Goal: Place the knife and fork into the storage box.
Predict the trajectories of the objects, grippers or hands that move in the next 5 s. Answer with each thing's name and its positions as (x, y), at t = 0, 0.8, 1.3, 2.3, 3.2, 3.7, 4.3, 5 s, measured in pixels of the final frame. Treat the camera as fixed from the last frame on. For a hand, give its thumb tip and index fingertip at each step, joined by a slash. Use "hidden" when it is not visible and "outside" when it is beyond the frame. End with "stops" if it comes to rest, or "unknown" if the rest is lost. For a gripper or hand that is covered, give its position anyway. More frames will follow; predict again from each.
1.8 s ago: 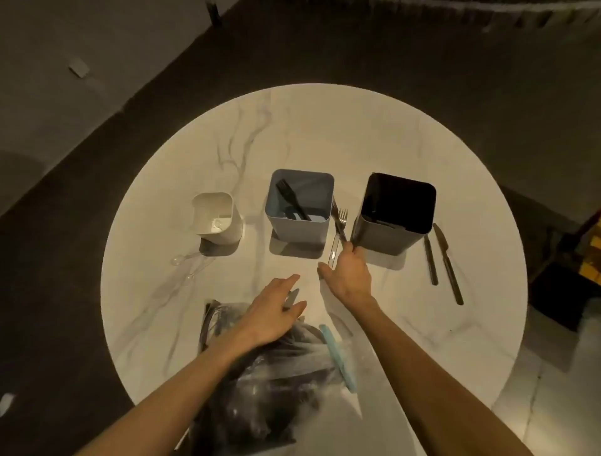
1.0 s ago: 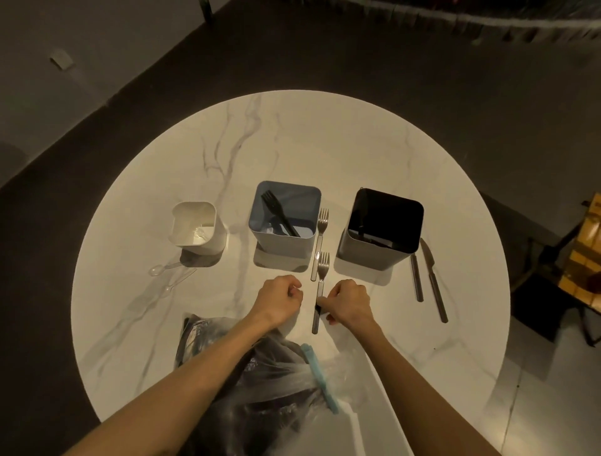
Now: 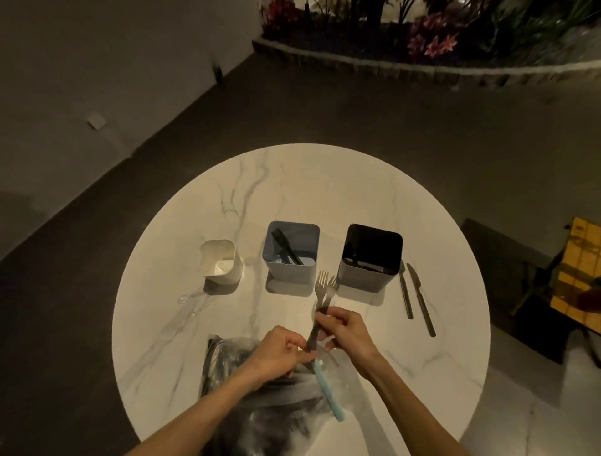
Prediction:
silver metal fork: (326, 305) (285, 222) hidden hidden hidden hidden hidden hidden
silver metal fork: (317, 308) (265, 222) hidden hidden hidden hidden hidden hidden
metal table knife: (406, 291) (406, 291) (406, 291) (406, 291) (423, 285) (427, 241) (359, 232) (351, 243)
metal table knife: (421, 299) (421, 299) (421, 299) (424, 295) (436, 318) (464, 306) (386, 231) (362, 247)
left hand: (318, 355)/(313, 363) (277, 213)/(276, 208) (253, 230)/(255, 223) (395, 300)/(400, 299) (407, 303)/(408, 301) (436, 236)/(439, 245) (362, 243)/(364, 243) (347, 243)/(354, 241)
right hand: (317, 316)/(314, 321) (281, 234)/(277, 233) (281, 250)/(287, 249) (407, 293)/(430, 286) (437, 313)/(436, 311) (461, 297)/(459, 287) (386, 238)/(382, 239) (366, 253)/(365, 249)

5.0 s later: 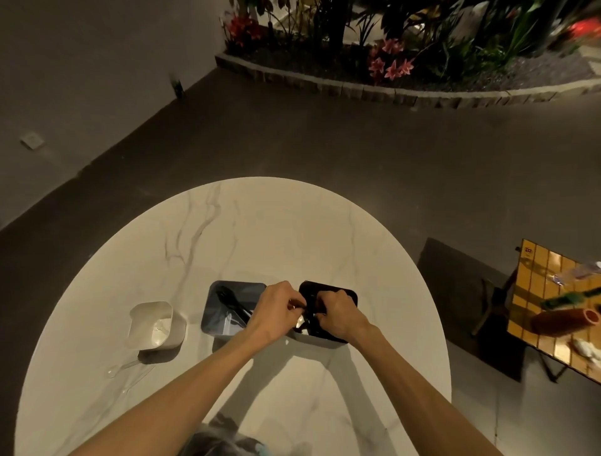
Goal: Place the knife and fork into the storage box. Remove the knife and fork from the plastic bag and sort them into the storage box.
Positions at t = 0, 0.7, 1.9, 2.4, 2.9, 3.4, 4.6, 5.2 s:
clear plastic utensils: (122, 369) (122, 369) (122, 369) (122, 369) (104, 403) (133, 323) hidden hidden
left hand: (298, 307)/(306, 304) (298, 298)/(300, 296) (93, 412)/(106, 402) (103, 420)/(98, 399) (92, 384)/(99, 382) (125, 327)/(124, 315) (129, 341)/(137, 330) outside/(199, 439)
right hand: (321, 314)/(320, 307) (319, 303)/(316, 292) (138, 390)/(143, 382) (124, 410)/(118, 372) (90, 404)/(112, 406) (129, 329)/(127, 328) (155, 344)/(158, 340) (212, 448)/(213, 435)

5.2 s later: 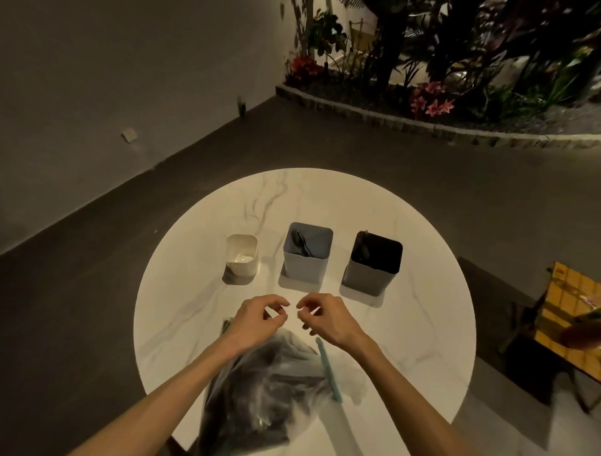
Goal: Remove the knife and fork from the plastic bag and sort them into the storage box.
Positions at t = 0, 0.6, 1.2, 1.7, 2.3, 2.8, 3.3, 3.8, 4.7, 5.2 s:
clear plastic cutlery bag: (268, 390) (268, 390) (268, 390) (266, 377) (269, 373) (269, 375) (268, 378) (267, 377) (264, 372) (266, 380)
teal bag clip: (329, 369) (329, 369) (329, 369) (330, 367) (330, 370) (325, 355) (324, 355) (325, 355) (379, 371) (388, 356)
left hand: (286, 312)/(291, 302) (288, 333)/(293, 329) (300, 367)/(306, 361) (322, 340)/(321, 339) (323, 338)/(321, 340) (321, 338)/(318, 340) (325, 343)/(323, 351) (322, 342)/(323, 346) (329, 365)/(328, 362) (345, 372)/(335, 356)
right hand: (299, 309)/(297, 306) (295, 336)/(294, 330) (325, 363)/(330, 348) (316, 353)/(320, 345) (320, 352)/(319, 351) (323, 356)/(322, 352) (326, 355)/(324, 353) (321, 357)/(321, 353) (400, 343)/(394, 346) (404, 338)/(407, 342)

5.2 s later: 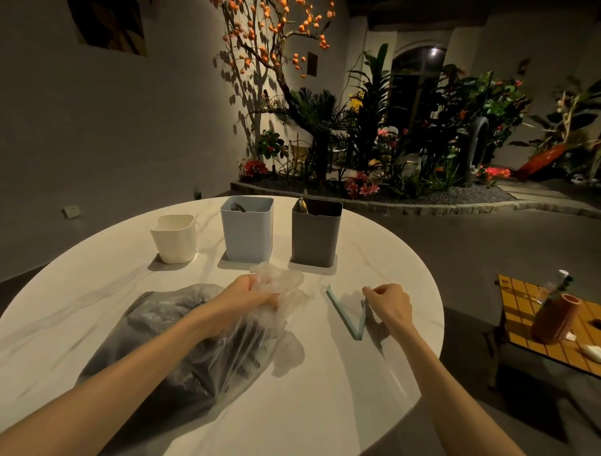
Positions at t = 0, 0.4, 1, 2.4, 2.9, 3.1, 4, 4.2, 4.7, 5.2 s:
clear plastic cutlery bag: (193, 355) (191, 361) (168, 378) (139, 344) (105, 344) (140, 340) (145, 338) (138, 336) (131, 335) (144, 331)
bunch of forks: hidden hidden hidden (182, 314) hidden hidden (203, 302) (216, 296) (276, 277) (276, 286)
left hand: (293, 290)/(282, 293) (279, 276)/(277, 266) (243, 304)/(234, 281) (127, 282)/(141, 264) (198, 313)/(199, 299) (199, 315)/(203, 302) (169, 316)/(184, 256) (160, 284)/(170, 243) (127, 219)/(139, 214) (231, 285)/(241, 275)
right hand: (363, 288)/(369, 296) (269, 291)/(280, 259) (233, 370)/(236, 380) (186, 348)/(190, 351) (197, 326)/(207, 310) (199, 322)/(210, 313) (201, 313)/(208, 310) (192, 295)/(198, 299) (257, 282)/(255, 284) (258, 272)/(257, 282)

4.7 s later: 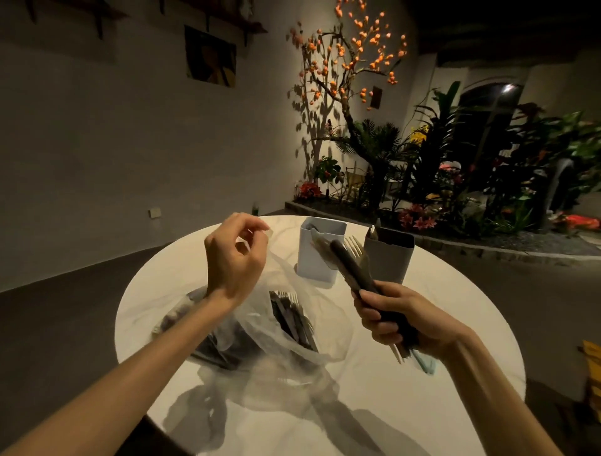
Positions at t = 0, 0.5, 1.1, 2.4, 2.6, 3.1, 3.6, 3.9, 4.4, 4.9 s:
bunch of forks: (374, 296) (360, 305) (323, 302) (326, 300) (353, 292) (372, 294) (358, 298) (360, 299) (369, 301) (377, 301)
bunch of table knives: (355, 282) (347, 283) (313, 295) (306, 317) (306, 312) (311, 316) (312, 325) (322, 323) (345, 314) (366, 313)
left hand: (261, 229)/(269, 226) (314, 297)/(322, 290) (322, 280)/(333, 290) (338, 299)/(337, 299) (323, 278)/(340, 284) (330, 287)/(340, 292) (330, 291)/(342, 282) (339, 297)/(347, 286) (332, 286)/(343, 288) (304, 265)/(314, 267)
right hand: (359, 298)/(351, 300) (345, 290)/(342, 299) (321, 290)/(317, 286) (342, 279)/(332, 272) (354, 279)/(358, 262) (360, 275)/(352, 285) (335, 278)/(335, 278) (335, 282)/(335, 292) (356, 271)/(346, 288) (371, 271)/(358, 283)

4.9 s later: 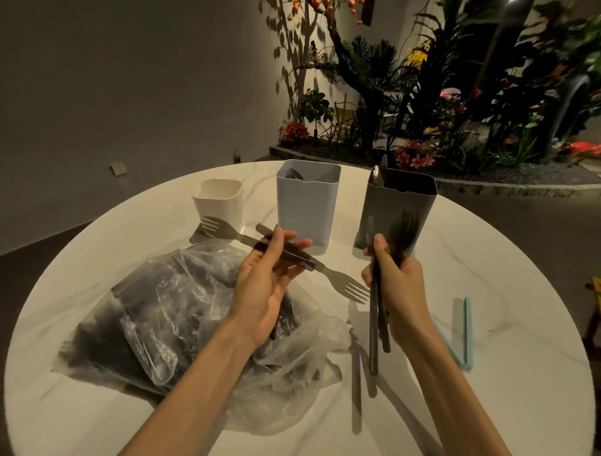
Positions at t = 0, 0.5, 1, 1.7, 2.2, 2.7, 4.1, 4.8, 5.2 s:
bunch of forks: (390, 277) (377, 278) (362, 278) (372, 279) (395, 259) (404, 287) (309, 149) (291, 169) (291, 169)
bunch of table knives: (374, 296) (355, 301) (342, 305) (315, 300) (310, 273) (347, 278) (261, 195) (264, 194) (339, 170)
left hand: (278, 234)/(294, 235) (307, 258)/(314, 252) (336, 296)/(334, 303) (331, 275)/(339, 296) (326, 250)/(343, 267) (373, 278)/(365, 306) (284, 183)/(267, 206) (291, 187)/(284, 204) (367, 177)/(363, 183)
right hand: (380, 234)/(361, 253) (366, 238)/(343, 253) (344, 247)/(328, 262) (345, 238)/(337, 253) (392, 221)/(377, 242) (371, 263)/(375, 289) (291, 129)/(295, 146) (274, 95)/(268, 112) (339, 104)/(338, 117)

